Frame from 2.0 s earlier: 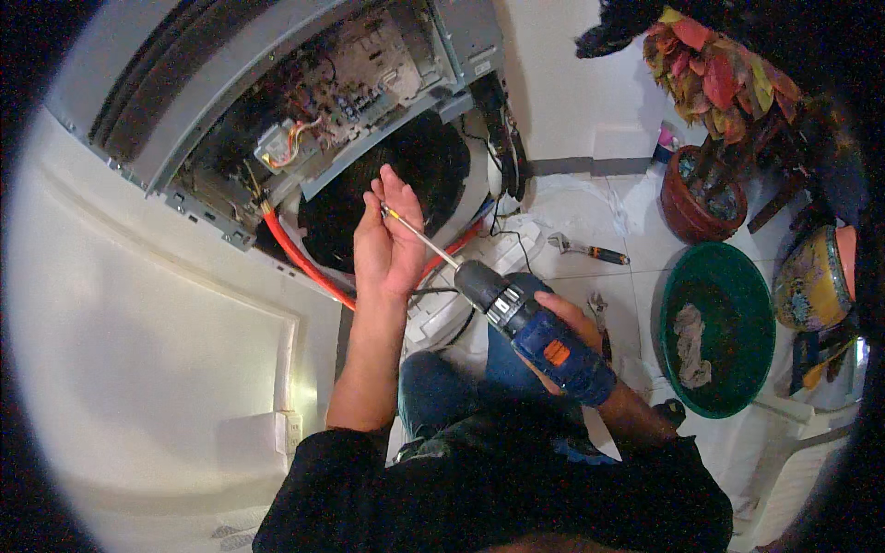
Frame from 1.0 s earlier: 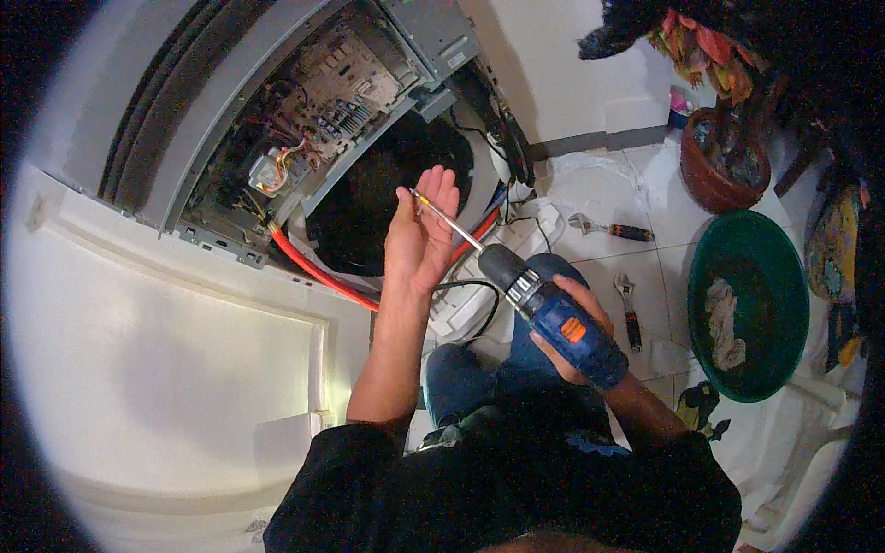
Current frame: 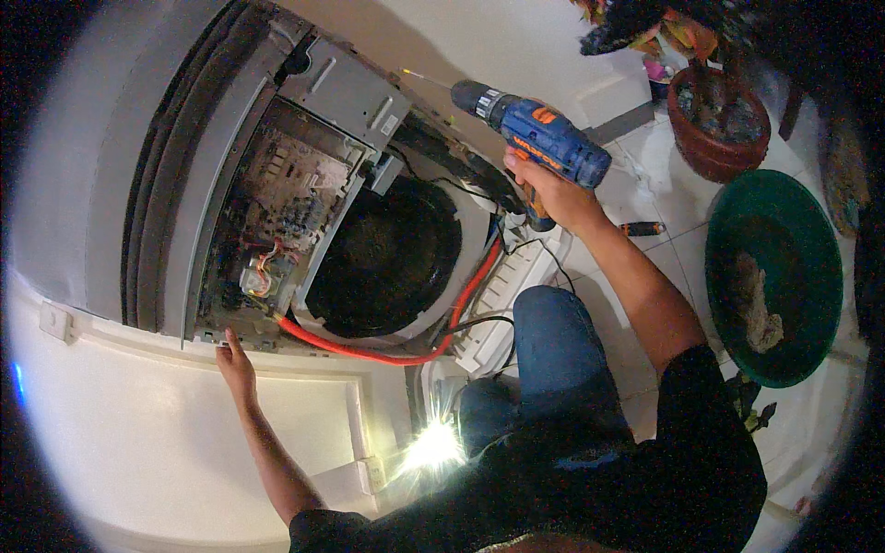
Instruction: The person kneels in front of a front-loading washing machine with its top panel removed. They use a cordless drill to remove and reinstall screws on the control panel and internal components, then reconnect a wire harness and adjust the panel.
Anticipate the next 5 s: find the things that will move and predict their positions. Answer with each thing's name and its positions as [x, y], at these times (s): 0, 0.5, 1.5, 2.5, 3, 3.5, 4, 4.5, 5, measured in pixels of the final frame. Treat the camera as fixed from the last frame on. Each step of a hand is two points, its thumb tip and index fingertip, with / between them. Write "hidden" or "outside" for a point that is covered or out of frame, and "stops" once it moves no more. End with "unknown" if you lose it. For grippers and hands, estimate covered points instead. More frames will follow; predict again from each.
blue cordless drill: [539, 135] [498, 73] [450, 83] [449, 88] [448, 90] [499, 58] [527, 86] [517, 124] [548, 130]
left hand: [230, 330]/[237, 352] [227, 332]/[238, 342] [233, 339]/[232, 336] [235, 329]/[235, 353] [257, 332]/[253, 326] [387, 172]/[409, 164] [383, 174]/[402, 163] [391, 173]/[404, 164] [407, 167]/[420, 164]
right hand: [509, 157]/[508, 157] [466, 116]/[468, 105] [453, 110]/[442, 54] [456, 105]/[433, 54] [458, 90]/[439, 46] [489, 83]/[473, 21] [502, 104]/[492, 32] [513, 99]/[505, 82] [531, 149]/[535, 88]

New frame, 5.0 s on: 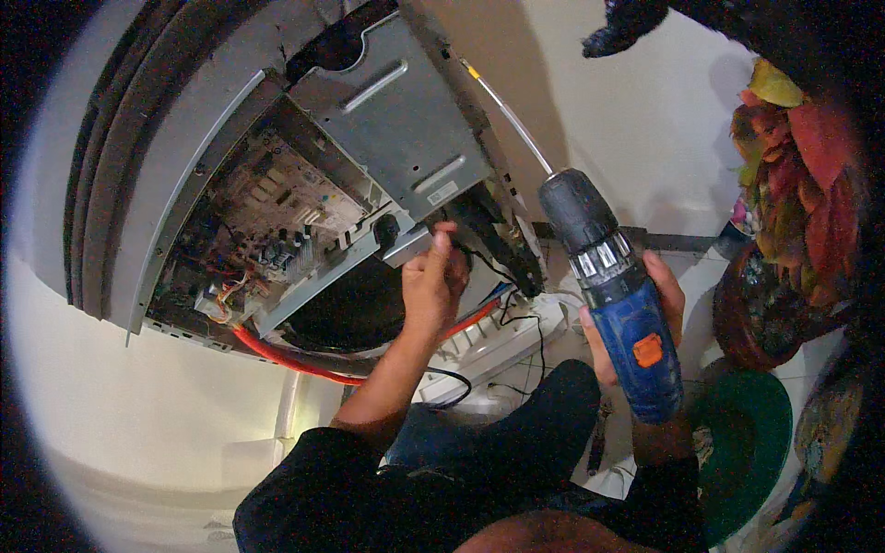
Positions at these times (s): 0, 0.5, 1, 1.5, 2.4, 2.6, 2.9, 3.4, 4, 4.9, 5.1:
blue cordless drill: [622, 301] [623, 347] [627, 395] [590, 431] stops
metal control box with circuit board: [293, 207] [297, 202] [297, 202] [297, 202] [297, 202] [297, 202] [302, 202] [297, 199] [300, 184] stops
left hand: [441, 234]/[458, 232] [525, 306]/[535, 312] [512, 318]/[525, 322] [509, 319]/[520, 321] [454, 291]/[481, 288] [439, 303]/[447, 332] [283, 254]/[257, 234] [211, 176]/[180, 155] [321, 224]/[292, 209] [390, 186]/[351, 171] [387, 183]/[351, 169]
right hand: [591, 312]/[646, 263] [612, 362]/[632, 324] [632, 398]/[638, 371] [515, 94]/[507, 71] [466, 287]/[462, 269] [466, 281]/[463, 261] [449, 205]/[437, 209] [442, 186]/[437, 203] [439, 181]/[456, 208] [452, 171]/[463, 204] [472, 154]/[475, 190]

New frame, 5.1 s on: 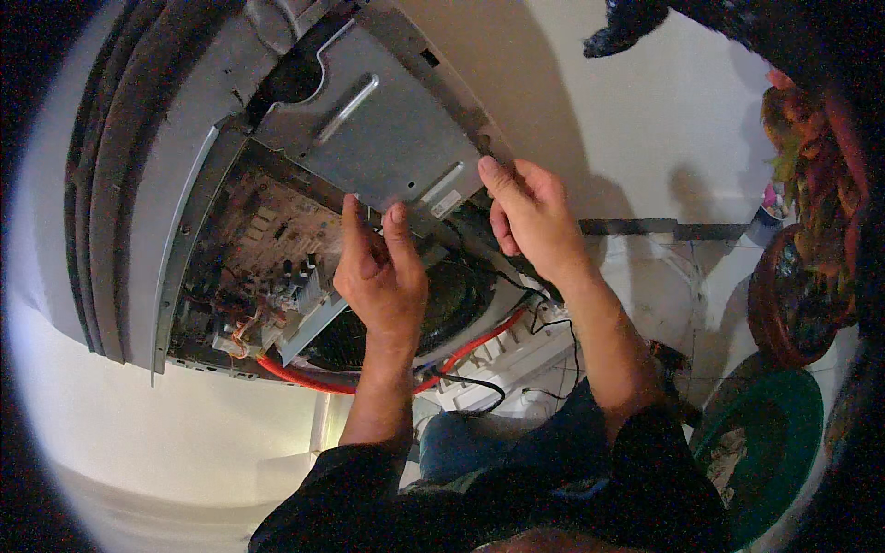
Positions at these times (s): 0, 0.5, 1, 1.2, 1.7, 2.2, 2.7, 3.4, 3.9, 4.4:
metal control box with circuit board: [307, 221] [301, 215] [293, 215] [228, 352] stops
white cable: hidden hidden hidden hidden hidden [533, 393] [490, 412] [520, 495] [612, 447] [429, 310]
left hand: [394, 208]/[355, 195] [387, 210]/[349, 200] [387, 233]/[355, 201] [387, 376]/[378, 345] [437, 450]/[440, 442] [540, 388]/[540, 386] [468, 390]/[482, 391] [259, 458]/[272, 437] unknown
right hand: [484, 168]/[491, 206] [478, 160]/[490, 200] [563, 243]/[556, 259] [645, 357]/[641, 355] [642, 446]/[641, 440] [627, 541]/[632, 536] [614, 481]/[628, 465] [572, 393]/[581, 360] [689, 364]/[707, 326] [722, 308]/[735, 273]

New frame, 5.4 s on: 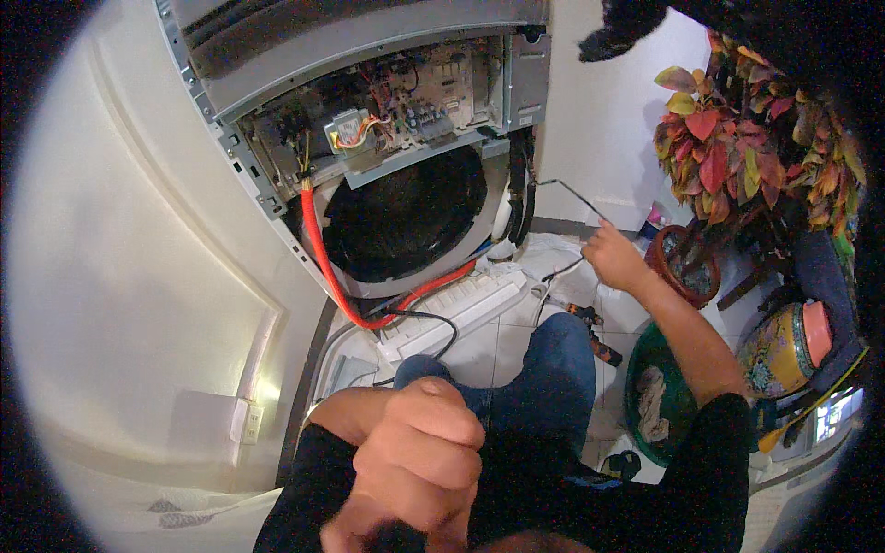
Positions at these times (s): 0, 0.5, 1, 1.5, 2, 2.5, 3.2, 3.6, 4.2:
white cable: [578, 260] [541, 296] [541, 296] [541, 296] [541, 296] [541, 296] [541, 296] [541, 296] hidden
left hand: [442, 549]/outside outside/[250, 510] unknown
right hand: [595, 260]/[593, 256] [607, 248]/[600, 217] [703, 368]/[725, 341] [670, 364]/[676, 348] [666, 355]/[670, 337] [669, 333]/[679, 317] [605, 360]/[608, 361] [558, 318]/[559, 309] [495, 335]/[489, 327]

